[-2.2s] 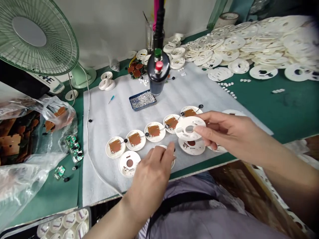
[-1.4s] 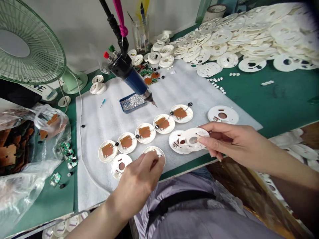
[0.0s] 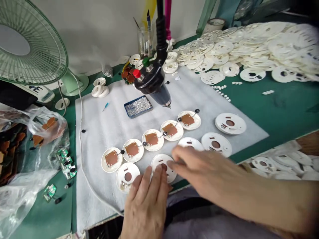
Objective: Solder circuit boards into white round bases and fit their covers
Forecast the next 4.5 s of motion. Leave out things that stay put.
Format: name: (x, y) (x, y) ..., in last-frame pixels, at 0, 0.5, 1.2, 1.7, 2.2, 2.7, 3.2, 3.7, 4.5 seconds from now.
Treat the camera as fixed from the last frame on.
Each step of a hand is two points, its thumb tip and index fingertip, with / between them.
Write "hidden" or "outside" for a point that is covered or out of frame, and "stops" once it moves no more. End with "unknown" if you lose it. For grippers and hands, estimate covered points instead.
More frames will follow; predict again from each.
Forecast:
white round cover: (163, 168) (172, 163) stops
white round cover: hidden (318, 42) (269, 67) (299, 90) (314, 87) (302, 88) (287, 98) (258, 101) (246, 101)
white base with circuit board: (189, 120) (200, 113) (203, 110) (207, 110) (205, 113) (205, 122) (202, 121) (198, 116) (200, 117)
left hand: (163, 183)/(167, 170) (197, 118)/(204, 111) (201, 115)/(212, 102) (207, 114)/(214, 104) (199, 117)/(211, 111) (213, 113)/(207, 112) (201, 115)/(205, 118) (200, 128)/(210, 122) (202, 128)/(207, 122)
right hand: (187, 167)/(172, 167) (246, 140)/(218, 138) (264, 73)/(264, 70) (284, 92)/(277, 101) (280, 96)/(277, 109) (277, 107)/(261, 110) (267, 110)/(257, 123) (246, 111)/(230, 117) (240, 111)/(230, 116)

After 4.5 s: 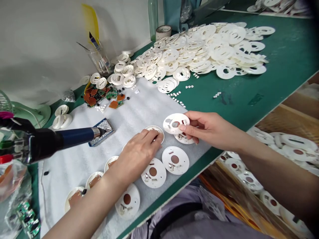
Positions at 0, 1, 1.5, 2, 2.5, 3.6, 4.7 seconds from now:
white round cover: (176, 123) (186, 123) (155, 134) stops
white round cover: hidden hidden hidden (165, 84) (163, 86) (189, 114) (160, 140)
white base with circuit board: (127, 148) (127, 148) (127, 148) (127, 148) hidden (133, 148) (135, 148)
left hand: (158, 147)/(163, 138) (155, 144)/(157, 131) (156, 145)/(151, 118) (151, 146)/(162, 139) (131, 150)/(138, 136) (134, 150)/(137, 141) (134, 162)/(146, 152)
right hand: (176, 131)/(179, 130) (188, 124)/(178, 116) (155, 131)/(152, 127) (170, 134)/(167, 137) (165, 92)/(160, 84) (186, 114)/(187, 108) (160, 142)/(159, 135)

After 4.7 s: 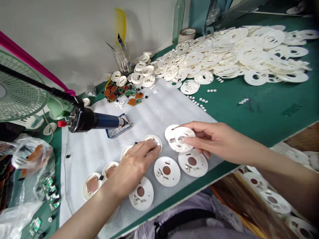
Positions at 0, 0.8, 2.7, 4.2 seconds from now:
white round cover: (181, 139) (173, 137) (152, 148) (152, 148)
white base with circuit board: (128, 153) (128, 153) (129, 153) (139, 160)
left hand: (151, 157)/(163, 149) (148, 159)/(159, 149) (130, 156)/(131, 147) (138, 152)/(142, 149)
right hand: (182, 140)/(177, 135) (175, 138)/(172, 135) unknown

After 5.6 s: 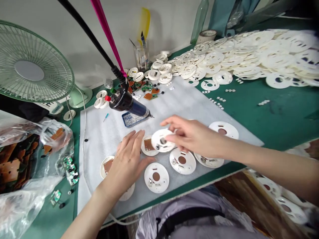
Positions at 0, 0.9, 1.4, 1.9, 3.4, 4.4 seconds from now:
white round cover: (163, 140) (152, 143) stops
white round cover: (210, 84) (210, 84) (207, 85) (221, 78) (183, 148) (133, 160)
white base with circuit board: (124, 155) (124, 155) (130, 152) (129, 153) (138, 161) (135, 162)
left hand: (154, 155)/(149, 134) (152, 153)/(153, 149) (129, 158)/(133, 144) (127, 157)/(131, 147) (137, 158)/(142, 157) (140, 165)/(125, 148)
right hand: (164, 138)/(162, 132) (168, 146)/(164, 151) (211, 92)/(212, 87) (227, 76)/(228, 71) (185, 144)/(183, 141) (134, 156)/(137, 155)

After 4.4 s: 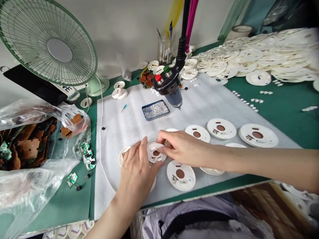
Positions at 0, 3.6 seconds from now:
white round cover: (156, 152) (142, 182)
white base with circuit board: (156, 154) (142, 184)
white base with circuit board: (125, 156) (132, 155)
left hand: (161, 158)/(148, 138) (126, 168)/(140, 158)

